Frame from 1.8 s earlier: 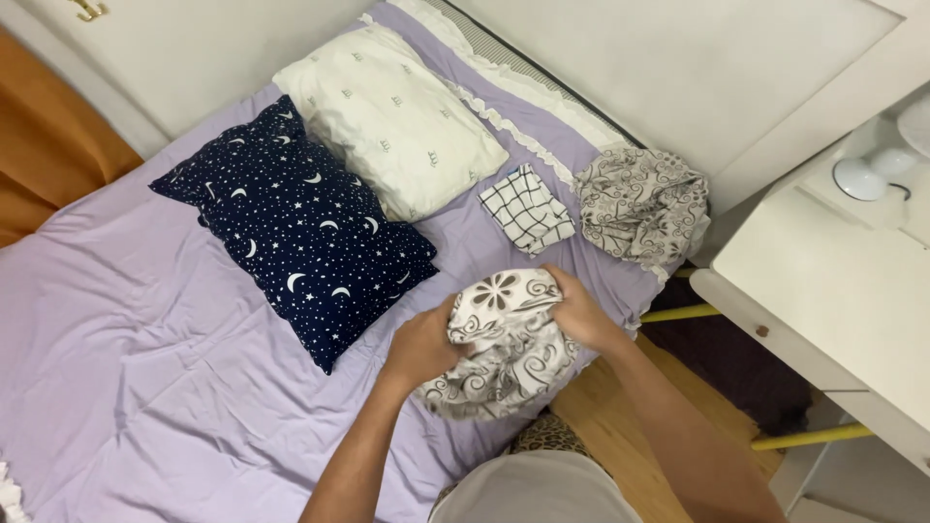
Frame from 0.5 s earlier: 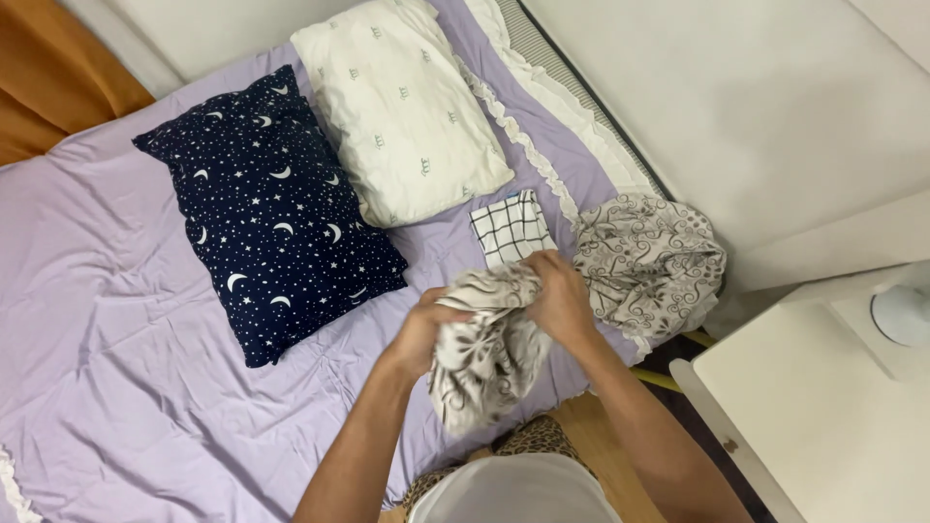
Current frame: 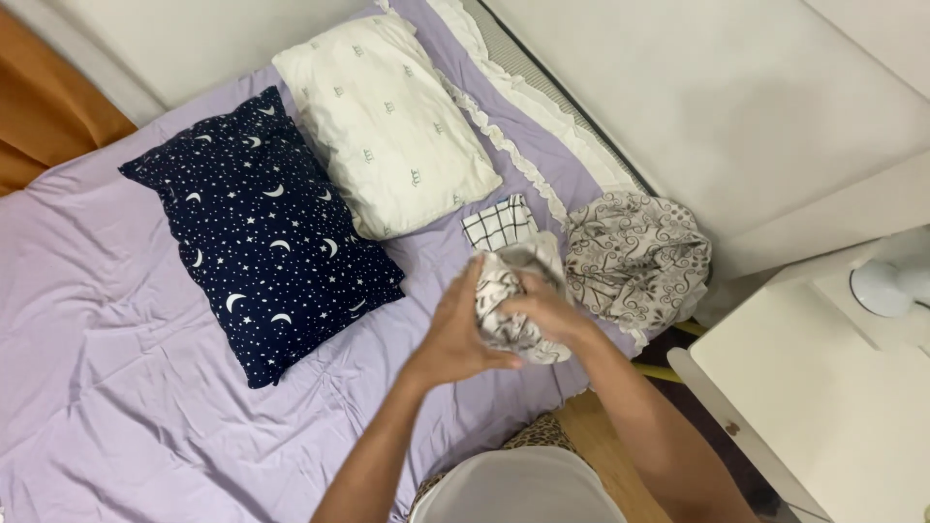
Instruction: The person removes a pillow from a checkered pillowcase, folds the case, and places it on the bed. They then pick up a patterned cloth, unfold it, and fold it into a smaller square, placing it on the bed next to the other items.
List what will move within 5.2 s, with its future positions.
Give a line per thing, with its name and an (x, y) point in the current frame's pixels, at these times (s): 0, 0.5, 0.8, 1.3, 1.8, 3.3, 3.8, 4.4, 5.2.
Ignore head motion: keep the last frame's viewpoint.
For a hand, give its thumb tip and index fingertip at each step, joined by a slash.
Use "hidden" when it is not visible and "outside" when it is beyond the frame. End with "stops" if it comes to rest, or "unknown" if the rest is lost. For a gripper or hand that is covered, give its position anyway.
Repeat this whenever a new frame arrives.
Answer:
white cloth with brown swirl pattern: (519, 302) (478, 351) (477, 359) (444, 313) (440, 338) (443, 299) (360, 291) (428, 310) (427, 283)
left hand: (512, 354)/(473, 253) (484, 324)/(501, 313) (432, 324)/(473, 317) (404, 335)/(447, 302) (391, 343)/(434, 304) (384, 232)/(392, 231) (279, 197)/(283, 214) (381, 228)/(393, 252) (367, 216)/(405, 248)
right hand: (502, 306)/(490, 283) (523, 297)/(518, 272) (499, 291)/(504, 252) (493, 298)/(477, 278) (474, 322)/(478, 269) (501, 337)/(510, 310) (555, 298)/(554, 295) (505, 257)/(500, 257) (457, 325)/(470, 308)

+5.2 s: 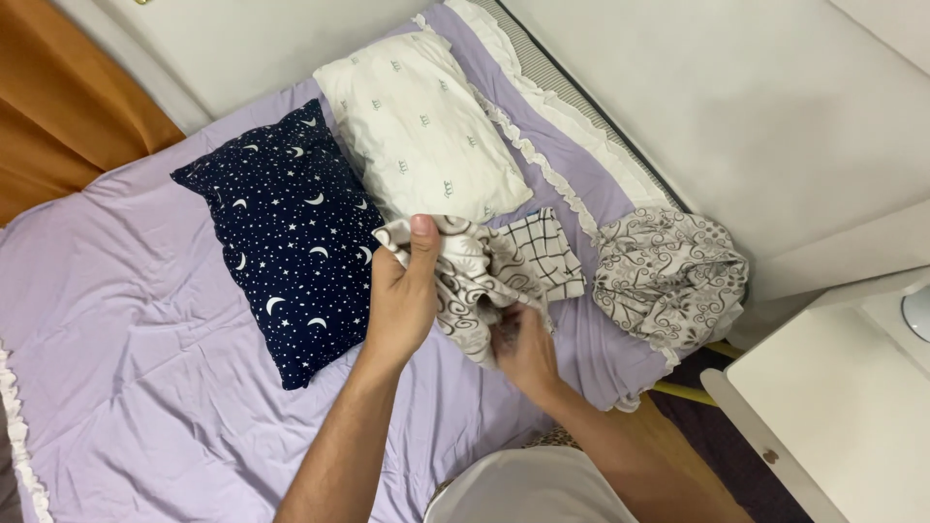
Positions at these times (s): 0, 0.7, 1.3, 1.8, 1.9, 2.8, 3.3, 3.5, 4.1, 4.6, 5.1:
white cloth with brown swirl pattern: (468, 288) (441, 292) (424, 296) (469, 293) (483, 301) (512, 342) (528, 334) (546, 307) (503, 238) (466, 221) (507, 301)
left hand: (423, 219)/(455, 252) (287, 209)/(345, 188) (214, 221)/(275, 220) (255, 213)/(246, 220) (313, 223)/(276, 210) (509, 292)/(516, 283) (516, 311)/(494, 263) (563, 355)/(501, 275) (291, 268)/(299, 254) (237, 211)/(234, 186) (498, 215)/(504, 206)
right hand: (491, 331)/(505, 314) (560, 357)/(560, 356) (560, 335)/(556, 326) (658, 237)/(650, 232) (634, 241)/(628, 241) (543, 365)/(557, 368) (559, 254)/(561, 244) (582, 189)/(587, 181) (756, 75)/(780, 90) (746, 77)/(763, 77) (512, 247)/(517, 192)

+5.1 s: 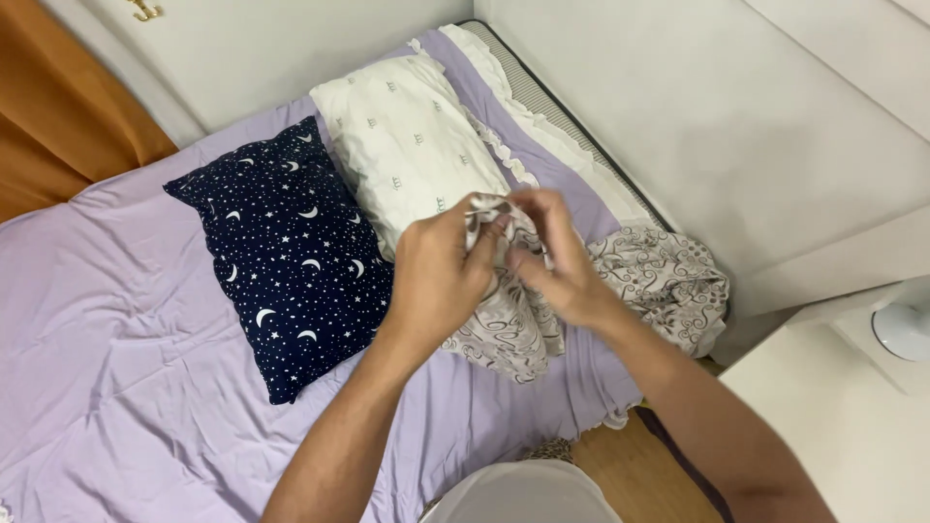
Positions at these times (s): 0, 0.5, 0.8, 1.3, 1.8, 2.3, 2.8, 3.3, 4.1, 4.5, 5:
white cloth with brown swirl pattern: (501, 305) (355, 236) (326, 265) (407, 266) (445, 249) (439, 269) (441, 287) (428, 307) (489, 254) (505, 290) (484, 321)
left hand: (494, 223)/(499, 214) (242, 110)/(260, 122) (70, 120)/(86, 113) (140, 193)/(140, 197) (168, 200)/(186, 218) (89, 214)/(128, 229) (50, 285)/(89, 302) (48, 255)/(89, 260) (498, 279)/(496, 271) (509, 305)/(489, 288) (446, 301)/(454, 299)
right hand: (506, 254)/(511, 202) (526, 311)/(530, 295) (580, 302)/(576, 274) (673, 238)/(683, 229) (753, 198)/(738, 170) (790, 193)/(790, 173) (794, 232)/(802, 194) (803, 191)/(792, 193) (507, 278)/(505, 275) (513, 281)/(504, 272) (549, 301)/(526, 264)

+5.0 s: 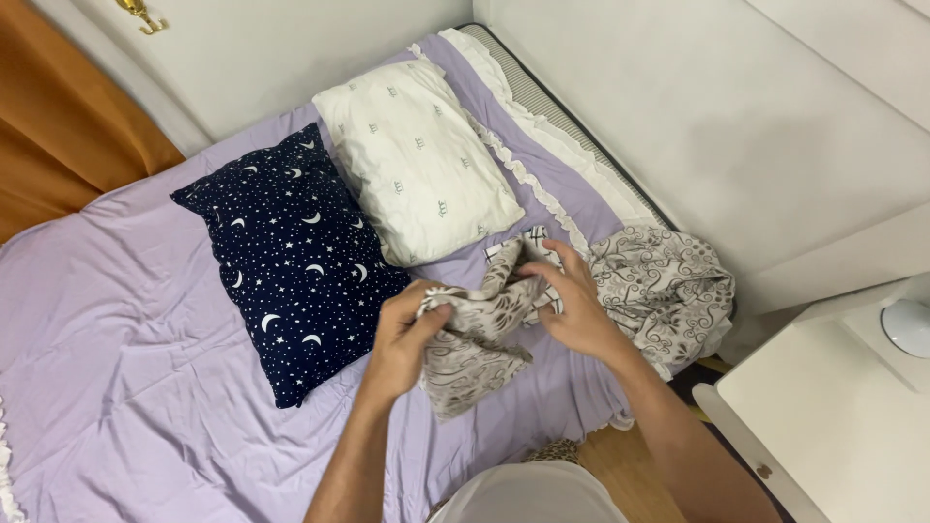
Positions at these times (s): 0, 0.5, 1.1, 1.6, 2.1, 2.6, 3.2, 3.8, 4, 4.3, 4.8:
white cloth with brown swirl pattern: (482, 327) (474, 294) (498, 276) (478, 319) (493, 303) (566, 240) (470, 280) (386, 304) (391, 332) (498, 344) (521, 292)
left hand: (443, 308)/(451, 305) (344, 268)/(357, 274) (380, 279)/(386, 272) (473, 301)/(476, 290) (468, 324)/(437, 276) (472, 327)/(467, 313) (340, 265)/(341, 249) (462, 283)/(471, 254) (488, 313)/(478, 254) (463, 355)/(440, 297) (438, 335)/(436, 308)
right hand: (548, 304)/(524, 269) (607, 253)/(610, 238) (637, 213)/(650, 203) (494, 315)/(487, 272) (513, 238)/(503, 233) (679, 125)/(666, 129) (658, 199)/(652, 208) (495, 315)/(491, 246) (487, 303)/(476, 271) (511, 291)/(493, 273) (577, 258)/(572, 259)

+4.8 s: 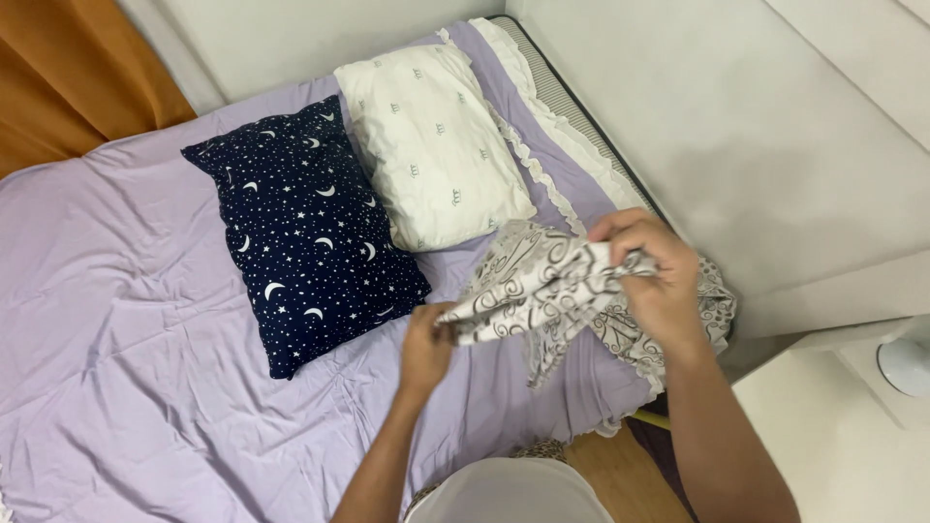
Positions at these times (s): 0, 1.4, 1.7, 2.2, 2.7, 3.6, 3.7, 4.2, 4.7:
white cloth with brown swirl pattern: (541, 293) (473, 273) (486, 278) (490, 291) (584, 297) (452, 369) (454, 362) (479, 308) (501, 303)
left hand: (448, 326)/(448, 299) (343, 233)/(345, 212) (340, 239)/(352, 234) (295, 255)/(358, 234) (492, 361)/(500, 363) (405, 309)/(382, 274) (387, 304)/(376, 275) (373, 285)/(348, 265) (405, 300)/(395, 260)
right hand: (607, 267)/(605, 267) (618, 291)/(590, 284) (615, 288)/(605, 275) (632, 244)/(636, 200) (676, 221)/(674, 188) (557, 329)/(524, 327) (565, 321)/(528, 322) (571, 309)/(582, 260) (594, 307)/(597, 281)

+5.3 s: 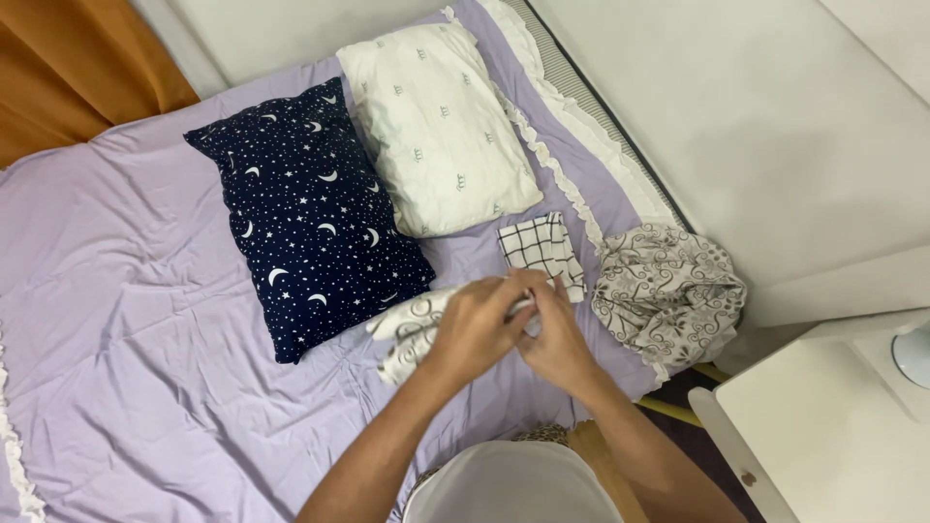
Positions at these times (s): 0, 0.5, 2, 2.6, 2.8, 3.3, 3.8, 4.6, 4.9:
white cloth with brown swirl pattern: (433, 327) (492, 320) (490, 301) (510, 299) (482, 311) (503, 306) (494, 309) (476, 312) (491, 304)
left hand: (527, 306)/(528, 275) (515, 357)/(485, 310) (432, 297)/(438, 281) (469, 311)/(480, 291) (484, 326)/(483, 257) (482, 331)/(486, 323) (466, 317)/(476, 309) (438, 303)/(395, 268) (442, 316)/(419, 255)
right hand: (514, 325)/(516, 276) (534, 301)/(525, 284) (559, 319)/(557, 305) (519, 305)/(530, 256) (519, 304)/(508, 287) (562, 231)/(558, 218) (554, 283)/(516, 276) (540, 292)/(559, 258) (548, 303)/(557, 253)

